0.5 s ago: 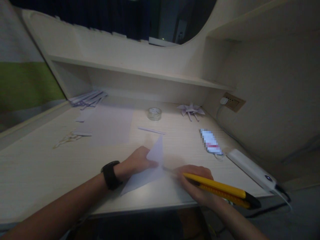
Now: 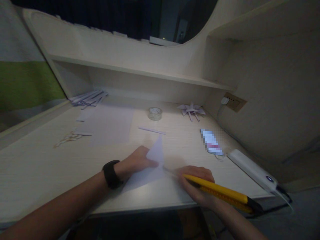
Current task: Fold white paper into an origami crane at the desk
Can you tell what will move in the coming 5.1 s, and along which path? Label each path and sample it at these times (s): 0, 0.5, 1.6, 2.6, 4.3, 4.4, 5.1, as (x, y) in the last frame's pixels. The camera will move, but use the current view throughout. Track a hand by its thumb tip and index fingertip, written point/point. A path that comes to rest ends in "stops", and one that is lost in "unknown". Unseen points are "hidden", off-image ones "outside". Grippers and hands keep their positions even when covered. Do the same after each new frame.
yellow utility knife: (215, 189) hidden (219, 194) (224, 172) (212, 171) (212, 171) (212, 174)
creased white paper square: (151, 170) (151, 170) (151, 169) (150, 177) (146, 170) stops
left hand: (158, 165)/(157, 166) (160, 165)/(160, 166) (160, 163)/(155, 163) (151, 179)/(157, 167) (155, 165)/(161, 168) stops

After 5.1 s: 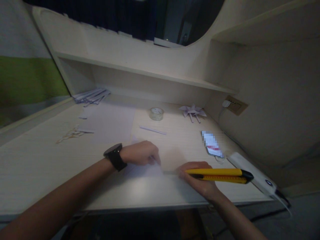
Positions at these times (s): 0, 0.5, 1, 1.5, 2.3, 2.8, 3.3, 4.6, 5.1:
yellow utility knife: (213, 175) (214, 177) (214, 178) (214, 178) (214, 178) (217, 162) (217, 157) (186, 118) (182, 135)
creased white paper square: (146, 170) (145, 172) (144, 172) (145, 172) (144, 172) (144, 167) (136, 168) stops
left hand: (154, 165)/(161, 167) (160, 171)/(159, 172) (161, 171)/(159, 174) (161, 172)/(161, 174) (161, 172)/(160, 173) (161, 153)/(164, 150) (146, 148)/(147, 139) (157, 166)/(165, 158) (157, 162)/(164, 155)
right hand: (185, 169)/(182, 174) (184, 176)/(180, 176) (182, 177)/(178, 178) (182, 178)/(178, 179) (182, 178)/(179, 178) (197, 160)/(195, 159) (200, 152)/(194, 158) (179, 118)/(181, 114) (183, 138)/(176, 130)

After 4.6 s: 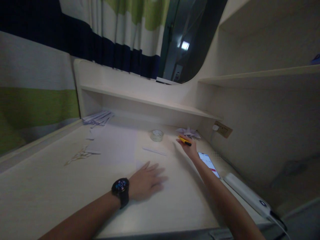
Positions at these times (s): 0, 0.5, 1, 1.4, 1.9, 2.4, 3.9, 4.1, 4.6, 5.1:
yellow utility knife: (185, 141) (180, 156) (178, 159) (179, 160) (180, 161) (181, 160) (189, 152) stops
creased white paper square: (155, 185) (155, 185) (155, 185) (155, 185) (155, 185) (155, 185) (155, 185) (153, 188) (156, 155) (158, 161)
left hand: (162, 188)/(169, 180) (162, 184)/(167, 176) (159, 170)/(163, 167) (105, 155)/(108, 155) (83, 161)/(84, 164) (91, 159)/(97, 156) (145, 200)/(154, 173) (145, 196)/(145, 177) (153, 146)/(148, 152) (156, 152)/(153, 151)
right hand: (179, 141)/(179, 136) (182, 159)/(175, 151) (183, 157)/(173, 152) (180, 153)/(174, 150) (179, 156)/(174, 154) (179, 155)/(174, 153) (170, 152)/(170, 154) (169, 153)/(169, 155) (166, 160)/(165, 160) (165, 161)/(164, 159)

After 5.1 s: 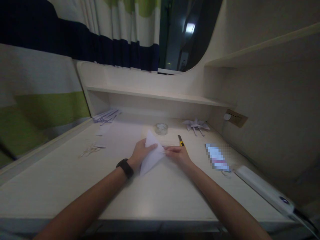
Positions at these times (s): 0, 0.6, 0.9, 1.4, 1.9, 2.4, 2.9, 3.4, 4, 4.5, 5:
creased white paper square: (153, 152) (158, 144) (161, 146) (159, 144) (161, 146) (160, 145) (153, 140) (153, 142) (152, 144) (153, 147) (157, 153)
left hand: (157, 144)/(155, 144) (161, 152)/(154, 138) (163, 156)/(160, 144) (160, 154)/(159, 142) (161, 153)/(159, 144) (158, 143)/(159, 141) (145, 137)/(148, 137) (151, 144)/(153, 138) (153, 145)/(150, 142) (153, 144)/(152, 143) (155, 149)/(156, 143)
right hand: (166, 153)/(166, 152) (168, 149)/(168, 149) (168, 147)/(168, 146) (167, 147)/(168, 148) (170, 145)/(171, 146) (171, 145)/(171, 144) (170, 145)/(170, 144) (169, 147)/(169, 146) (168, 153)/(168, 152) (167, 152)/(168, 151) (166, 154)/(166, 153)

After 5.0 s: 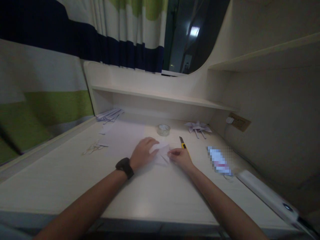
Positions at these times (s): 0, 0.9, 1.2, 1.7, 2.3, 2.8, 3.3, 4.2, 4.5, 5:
left hand: (157, 150)/(158, 144) (162, 153)/(162, 155) (162, 153)/(162, 154) (162, 154)/(162, 153) (162, 155)/(163, 154) stops
right hand: (168, 155)/(168, 154) (169, 153)/(166, 151) (167, 156)/(164, 154) (167, 158)/(165, 157) (162, 160)/(164, 159) (162, 160)/(165, 160) (162, 160)/(165, 157) (161, 160)/(163, 158) (162, 160)/(165, 150) (162, 160)/(164, 154)

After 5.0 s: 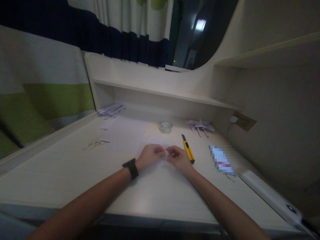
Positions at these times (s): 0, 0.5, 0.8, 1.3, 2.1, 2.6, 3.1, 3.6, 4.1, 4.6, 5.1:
left hand: (164, 153)/(165, 154) (165, 154)/(166, 156) (165, 154)/(166, 157) (161, 148)/(162, 149) (162, 145)/(167, 137) (162, 142)/(165, 143) (160, 145)/(162, 143) (166, 155)/(166, 156) (165, 155)/(165, 157) (164, 154)/(163, 158) (164, 154)/(167, 155)
right hand: (164, 157)/(166, 152) (165, 156)/(167, 153) (165, 157)/(167, 155) (167, 156)/(167, 152) (168, 162)/(164, 162) (164, 162)/(165, 158) (163, 160)/(165, 158) (168, 155)/(168, 153) (167, 156)/(167, 157) (166, 155)/(166, 157) (166, 153)/(167, 148)

